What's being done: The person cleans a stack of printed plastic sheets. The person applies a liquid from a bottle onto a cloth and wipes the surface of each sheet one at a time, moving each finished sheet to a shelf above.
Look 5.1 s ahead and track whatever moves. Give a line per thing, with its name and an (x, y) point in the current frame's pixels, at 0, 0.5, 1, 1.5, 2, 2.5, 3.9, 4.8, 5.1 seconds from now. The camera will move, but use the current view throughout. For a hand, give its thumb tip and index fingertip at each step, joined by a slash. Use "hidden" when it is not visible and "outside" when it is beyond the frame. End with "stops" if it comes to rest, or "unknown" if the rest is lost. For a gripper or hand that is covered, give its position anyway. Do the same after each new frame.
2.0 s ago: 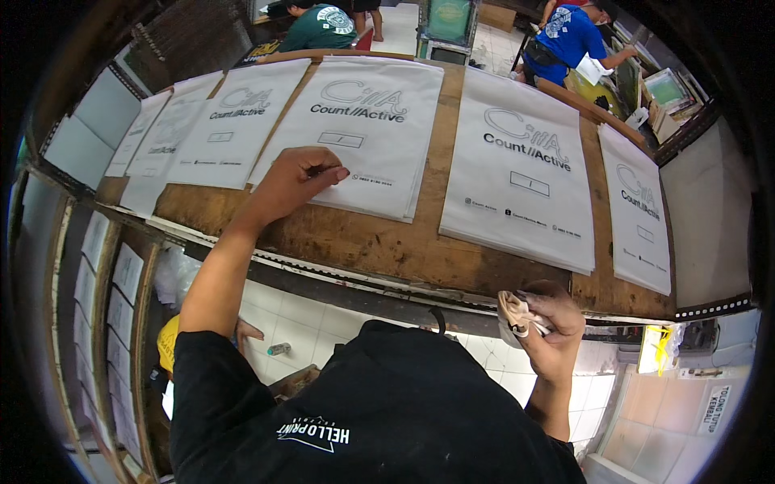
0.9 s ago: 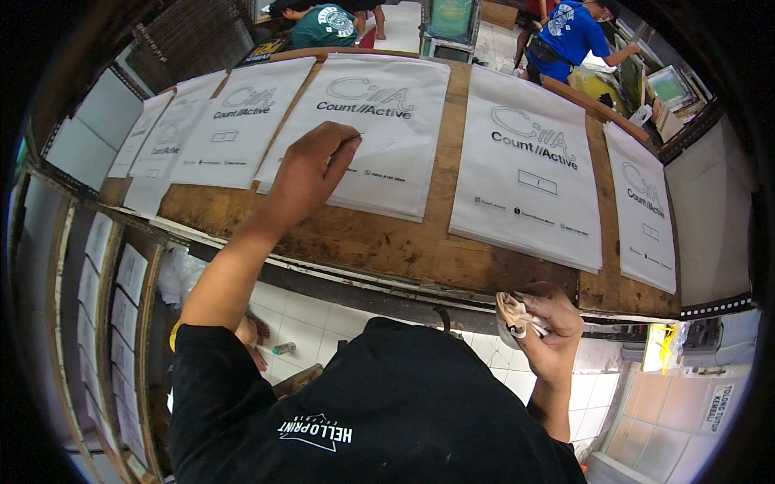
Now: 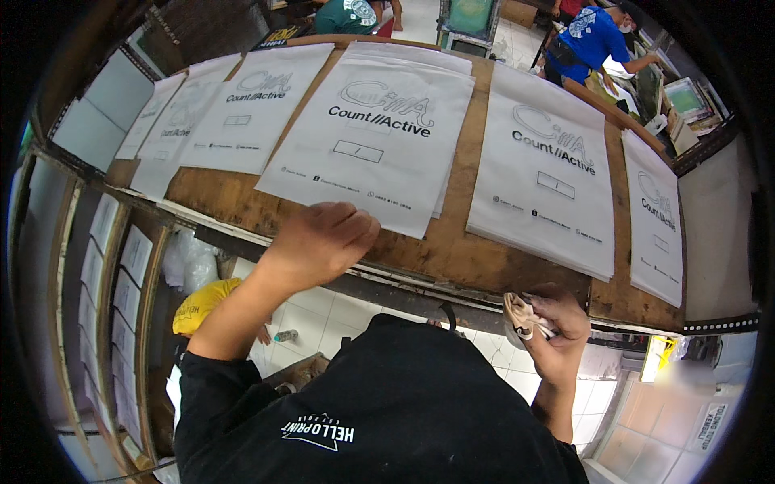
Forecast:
white printed plastic sheet: (373, 131) (372, 151) stops
stained beige cloth: (521, 317) (513, 306) (514, 304) (516, 305) (518, 305) (527, 296) (520, 276) (522, 282) (524, 294)
left hand: (349, 249)/(368, 228) (390, 298)/(375, 259) (400, 308)/(374, 260) (405, 309)/(377, 250) (414, 308)/(381, 243) (416, 308)/(380, 248) (413, 305)/(384, 248) (411, 305)/(380, 249) (410, 307)/(373, 246)
right hand: (517, 331)/(526, 304) (506, 318)/(513, 292) (509, 316)/(512, 288) (513, 316)/(515, 288) (513, 320)/(519, 287) (531, 307)/(531, 268) (535, 277)/(529, 227) (529, 283)/(520, 233) (539, 294)/(527, 247)

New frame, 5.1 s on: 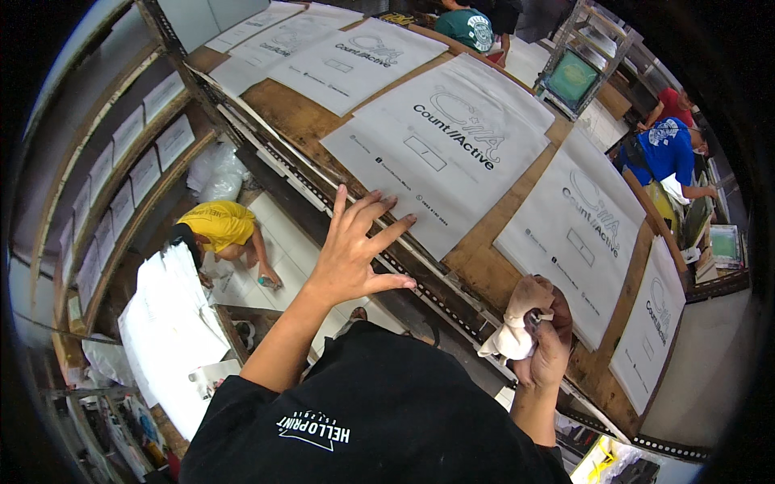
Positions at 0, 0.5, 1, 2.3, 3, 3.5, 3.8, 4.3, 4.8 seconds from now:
stained beige cloth: (519, 321) (513, 345) (494, 364) (461, 357) (462, 354) (457, 348) (452, 345) (418, 336) (358, 324)
left hand: (414, 289)/(409, 220) (414, 277)/(395, 209) (382, 233)/(392, 208) (389, 225)/(398, 208) (386, 195)/(334, 135) (389, 198)/(332, 140) (391, 200)/(333, 138) (327, 330)/(310, 311) (231, 384)/(217, 409)
right hand: (533, 324)/(538, 282) (517, 352)/(523, 319) (499, 368)/(507, 336) (464, 355)/(466, 327) (464, 352)/(459, 325) (459, 347)/(454, 321) (455, 345)/(448, 319) (422, 333)/(411, 308) (354, 318)/(340, 295)

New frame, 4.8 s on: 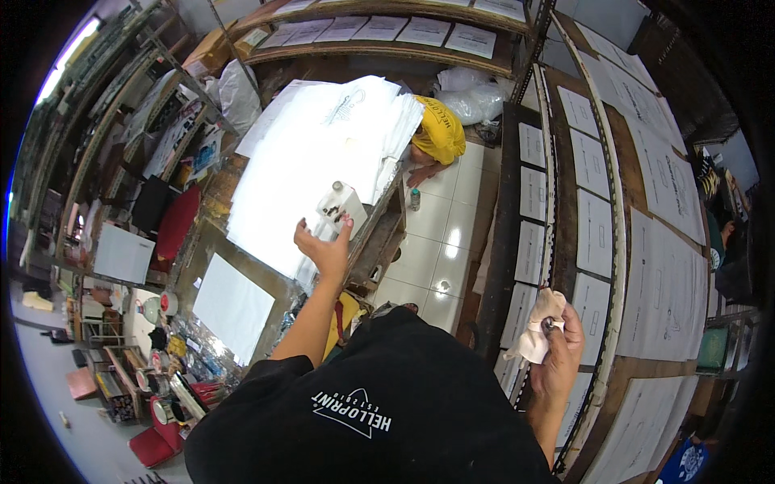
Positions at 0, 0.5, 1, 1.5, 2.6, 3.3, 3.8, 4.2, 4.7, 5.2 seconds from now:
stained beige cloth: (540, 327) (533, 321) (543, 322) (531, 318) (525, 318) (509, 320) (497, 319) (485, 311) (478, 304) (494, 329)
translucent plastic bottle: (343, 208) (361, 212) (484, 259) (504, 285) (484, 285) (453, 279) (438, 276) (412, 272) (388, 245) (335, 212)
left hand: (348, 224)/(308, 221) (362, 217)/(339, 203) (466, 276)/(452, 217) (483, 306)/(500, 236) (480, 309)/(524, 253) (459, 306)/(520, 265) (456, 304)/(509, 263) (438, 300)/(481, 255) (388, 260)/(367, 235) (335, 214)/(310, 207)
right hand: (547, 322)/(553, 297) (539, 321)/(547, 298) (549, 323)/(560, 299) (534, 322)/(544, 301) (533, 315)/(535, 294) (516, 311)/(514, 294) (502, 310)/(496, 293) (492, 300)/(483, 287) (484, 294)/(477, 281) (501, 322)/(498, 306)

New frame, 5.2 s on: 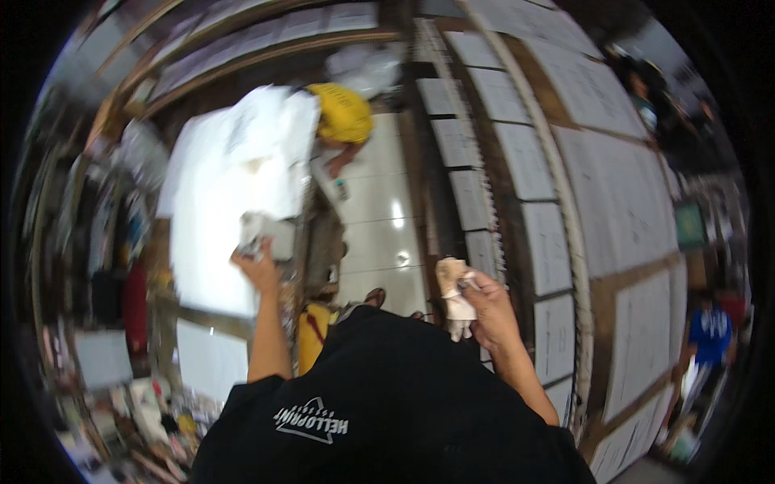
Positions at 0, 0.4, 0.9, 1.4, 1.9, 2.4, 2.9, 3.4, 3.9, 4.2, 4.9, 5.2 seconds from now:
stained beige cloth: (455, 294) (547, 333) (610, 382) (625, 202) (572, 143) (596, 232) (586, 153) (588, 202) (608, 215) (574, 138) (600, 253) (619, 241)
left hand: (265, 240)/(241, 244) (299, 238)/(249, 233) (578, 191)/(565, 134) (569, 201)/(564, 132) (571, 205)/(560, 124) (573, 209)/(560, 119) (574, 211)/(561, 122) (574, 210)/(560, 120) (572, 209)/(558, 118) (571, 209)/(560, 123) (569, 206)/(560, 121) (571, 208)/(555, 116)
right hand: (460, 285)/(451, 270) (552, 329)/(554, 305) (615, 384)/(623, 361) (631, 216)/(632, 198) (583, 156)/(574, 142) (602, 246)/(591, 232) (599, 163)/(588, 153) (601, 208)/(591, 203) (614, 223)/(606, 215) (582, 142)/(574, 137) (608, 266)/(596, 258) (619, 242)/(612, 234)

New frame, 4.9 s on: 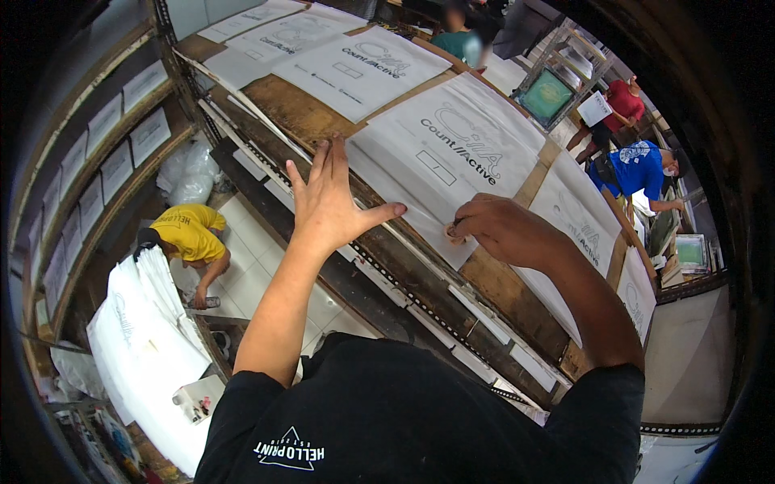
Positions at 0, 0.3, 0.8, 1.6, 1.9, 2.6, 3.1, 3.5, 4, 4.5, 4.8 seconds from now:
stained beige cloth: (458, 231) (471, 203) (384, 145) (367, 147) (401, 184) (428, 162) (361, 144) (430, 209) (452, 187) (364, 157) (412, 208)
right hand: (475, 236)/(457, 239) (472, 204)/(459, 201) (373, 135)/(367, 130) (373, 148)/(366, 142) (410, 187)/(397, 181) (428, 160)/(419, 153) (371, 143)/(361, 140) (439, 210)/(424, 206) (451, 187)/(442, 185) (371, 157)/(361, 153) (429, 208)/(411, 205)

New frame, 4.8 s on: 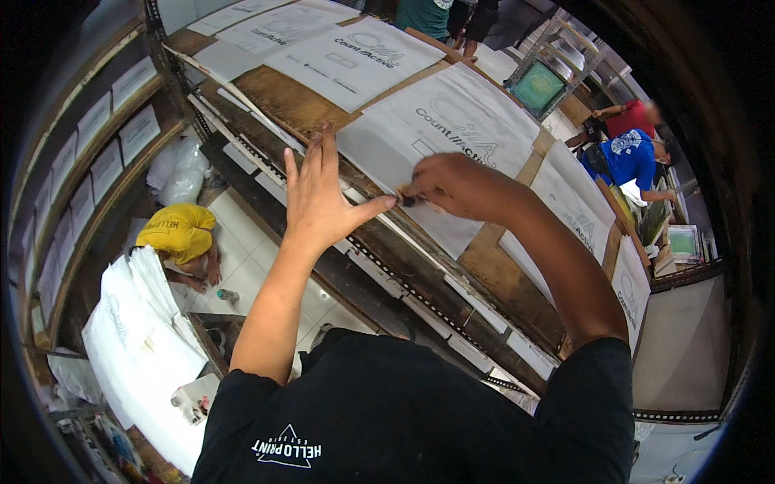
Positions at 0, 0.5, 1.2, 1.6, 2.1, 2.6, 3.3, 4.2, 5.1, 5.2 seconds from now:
stained beige cloth: (409, 197) (483, 247) (352, 135) (417, 195) (468, 221) (352, 128) (448, 225) (358, 143) (392, 136) (370, 127)
right hand: (426, 197)/(408, 194) (487, 238)/(474, 239) (360, 131)/(346, 129) (426, 191)/(410, 196) (475, 211)/(458, 211) (360, 123)/(348, 121) (459, 220)/(443, 223) (367, 143)/(355, 143) (399, 131)/(388, 130) (377, 125)/(367, 125)

